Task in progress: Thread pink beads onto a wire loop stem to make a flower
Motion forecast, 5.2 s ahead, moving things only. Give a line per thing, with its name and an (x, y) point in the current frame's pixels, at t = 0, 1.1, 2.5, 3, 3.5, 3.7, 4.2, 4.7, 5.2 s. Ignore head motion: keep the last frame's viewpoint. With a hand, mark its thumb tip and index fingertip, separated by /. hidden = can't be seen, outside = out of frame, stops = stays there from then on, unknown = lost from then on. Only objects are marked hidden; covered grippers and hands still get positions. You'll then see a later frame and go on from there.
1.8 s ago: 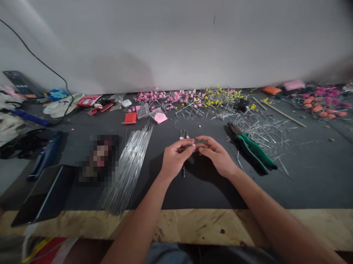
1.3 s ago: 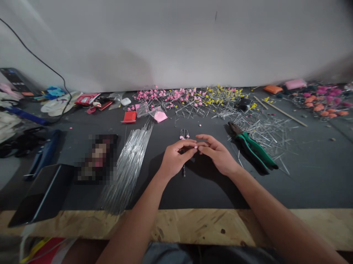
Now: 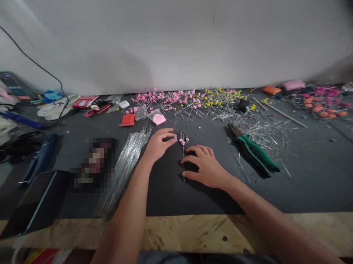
wire loop stem with pink petals: (183, 149) (181, 147) (181, 148) (181, 147) (180, 147) (181, 148) (180, 148) (186, 147) (190, 143)
left hand: (176, 139)/(177, 137) (176, 143)/(177, 141) (175, 143)/(177, 141) (175, 145)/(175, 141) (206, 165)/(205, 163) (212, 177)/(210, 168) (209, 177)/(209, 168) (205, 172)/(210, 169) (201, 167)/(207, 166)
right hand: (185, 173)/(182, 163) (193, 167)/(184, 164) (193, 168)/(183, 164) (193, 167)/(184, 163) (209, 140)/(207, 133) (202, 132)/(204, 125) (202, 128)/(202, 128) (205, 126)/(204, 127) (211, 125)/(208, 122)

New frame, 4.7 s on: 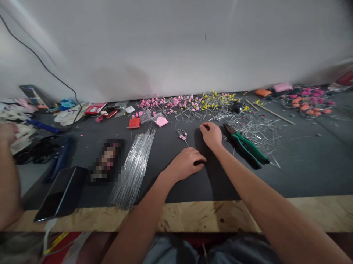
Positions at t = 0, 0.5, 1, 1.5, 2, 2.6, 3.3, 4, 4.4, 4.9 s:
small pink clay bead: hidden hidden hidden (194, 141) (183, 137) (180, 137) hidden hidden hidden hidden
left hand: (203, 165)/(208, 162) (199, 160)/(205, 160) (189, 146)/(193, 139) (193, 145)/(196, 140) (183, 139)/(183, 135) (180, 137)/(179, 138) (180, 156)/(175, 145) (183, 157)/(175, 145) (179, 148)/(172, 138) (177, 145)/(169, 137)
right hand: (203, 126)/(201, 127) (207, 124)/(205, 122) (202, 128)/(201, 128) (194, 140)/(192, 146) (201, 133)/(196, 142) stops

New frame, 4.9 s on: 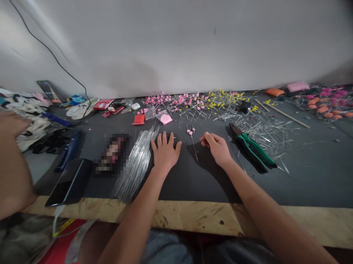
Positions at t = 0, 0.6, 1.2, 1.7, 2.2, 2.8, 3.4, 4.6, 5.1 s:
left hand: (180, 143)/(172, 134) (181, 145)/(173, 136) (182, 145)/(175, 136) (182, 159)/(176, 146) (181, 159)/(172, 146) (180, 156)/(172, 145) (181, 156)/(172, 145) (177, 158)/(172, 146) (177, 159)/(173, 146)
right hand: (206, 133)/(201, 141) (206, 133)/(200, 141) (205, 133)/(200, 142) (205, 133)/(200, 141) (205, 134)/(200, 141) (205, 134)/(200, 141) (205, 134)/(200, 142) (180, 156)/(177, 147) (180, 156)/(177, 147)

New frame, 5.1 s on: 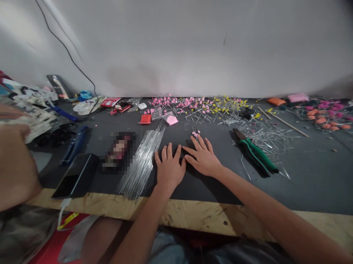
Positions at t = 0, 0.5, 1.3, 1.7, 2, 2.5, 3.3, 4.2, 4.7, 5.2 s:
right hand: (187, 156)/(183, 147) (187, 156)/(183, 147) (187, 156)/(184, 146) (188, 155)/(184, 146) (194, 148)/(190, 140) (211, 138)/(206, 137) stops

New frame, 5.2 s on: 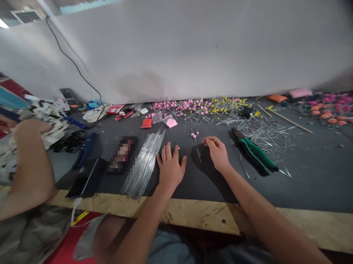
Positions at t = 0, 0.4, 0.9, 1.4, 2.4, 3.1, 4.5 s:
small pink clay bead: (178, 148) (177, 148) (184, 146) (193, 144) (196, 148) (192, 145) (183, 142)
left hand: (184, 157)/(178, 147) (184, 157)/(176, 148) (177, 149)/(176, 148) (191, 145)/(192, 143) (196, 151)/(196, 147) (193, 148)/(193, 145) (183, 144)/(182, 142)
right hand: (208, 140)/(204, 140) (207, 140)/(204, 140) (207, 139)/(203, 140) (199, 145)/(196, 143) (198, 147)/(194, 149) (204, 144)/(200, 144) (206, 137)/(200, 123)

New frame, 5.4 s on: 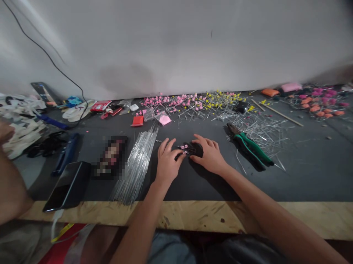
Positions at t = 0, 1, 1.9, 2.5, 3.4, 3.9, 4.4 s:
smartphone in patterned case: (111, 156) (111, 156) (111, 156) (111, 156) (113, 152) (95, 150) (105, 154)
left hand: (184, 155)/(184, 152) (182, 156)/(181, 154) (184, 153)/(184, 152) (184, 153)/(184, 152) (122, 158)/(114, 151) (90, 141)/(106, 147) (107, 147)/(105, 147)
right hand: (193, 156)/(193, 136) (193, 157)/(191, 141) (192, 157)/(188, 144) stops

